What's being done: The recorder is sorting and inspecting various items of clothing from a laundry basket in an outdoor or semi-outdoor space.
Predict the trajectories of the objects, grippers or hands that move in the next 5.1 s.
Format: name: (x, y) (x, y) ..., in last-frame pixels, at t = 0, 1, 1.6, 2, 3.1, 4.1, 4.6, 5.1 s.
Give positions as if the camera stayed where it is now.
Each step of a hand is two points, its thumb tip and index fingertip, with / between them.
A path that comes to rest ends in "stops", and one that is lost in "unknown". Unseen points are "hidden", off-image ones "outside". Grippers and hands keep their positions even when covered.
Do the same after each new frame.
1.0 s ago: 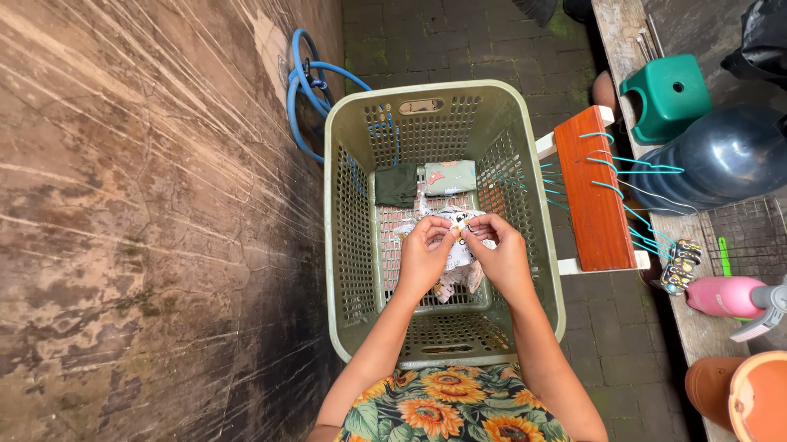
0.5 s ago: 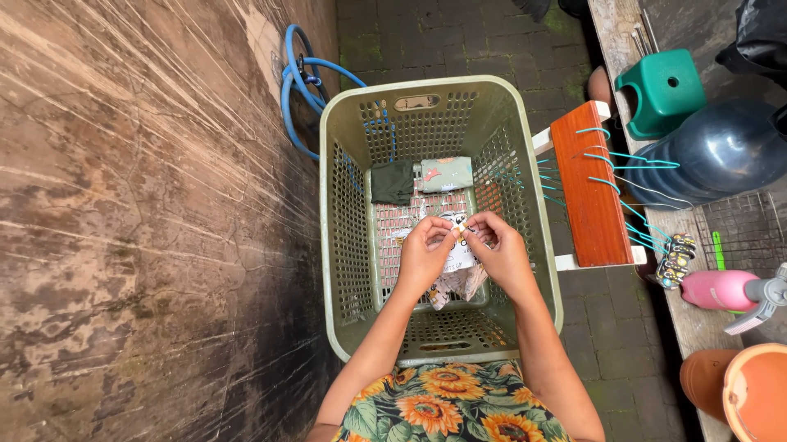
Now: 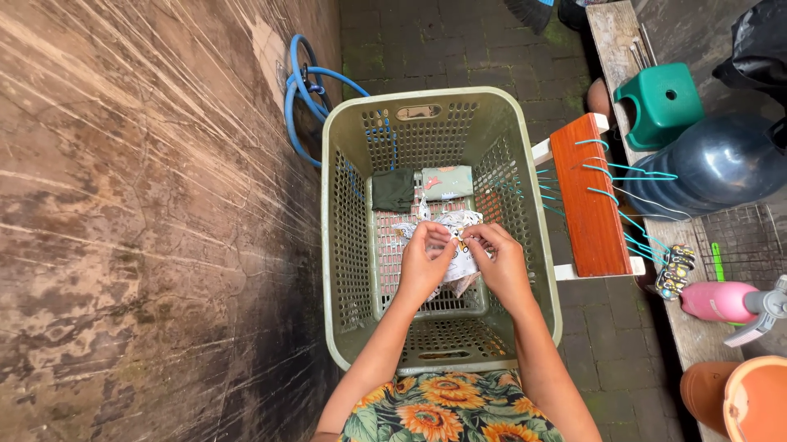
white patterned baby garment: (455, 246) (455, 260) (449, 276) (453, 263) (466, 241) (426, 239) (431, 228) (448, 212)
left hand: (457, 243)/(446, 232) (458, 251)/(462, 234) (450, 254)/(450, 242) (427, 236)/(427, 228) (394, 232)/(400, 224) (426, 243)/(418, 214) (393, 208)/(389, 187) (405, 219)/(416, 176)
right hand: (468, 242)/(466, 234) (467, 242)/(472, 236) (458, 247)/(462, 242) (482, 232)/(484, 230) (550, 247)/(556, 245) (443, 206)/(440, 192) (477, 217)/(468, 200) (499, 194)/(491, 181)

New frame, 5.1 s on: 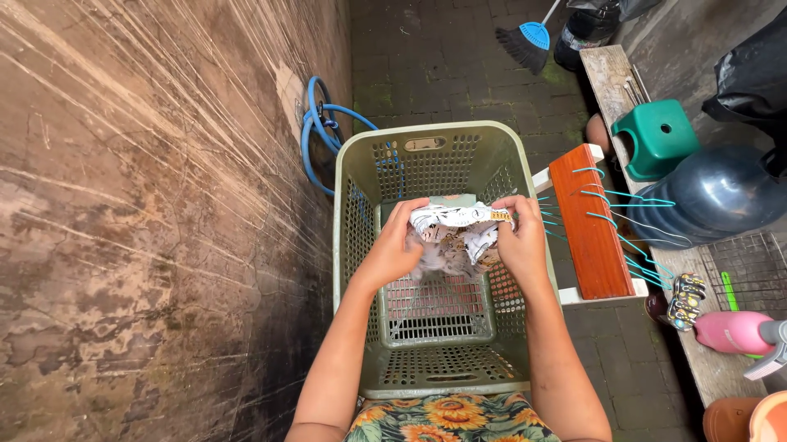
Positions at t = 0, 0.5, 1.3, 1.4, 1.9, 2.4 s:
white patterned baby garment: (455, 236) (441, 242) (436, 259) (436, 263) (429, 267) (425, 251)
left hand: (415, 242)/(426, 202) (428, 232)/(413, 220) (436, 257)/(437, 240) (433, 256)/(435, 238) (423, 248)/(422, 233) (420, 243)/(417, 226)
right hand: (504, 219)/(496, 208) (481, 225)/(470, 217) (483, 232)/(460, 219) (474, 242)/(453, 234) (468, 262)/(455, 244) (468, 240)/(471, 237)

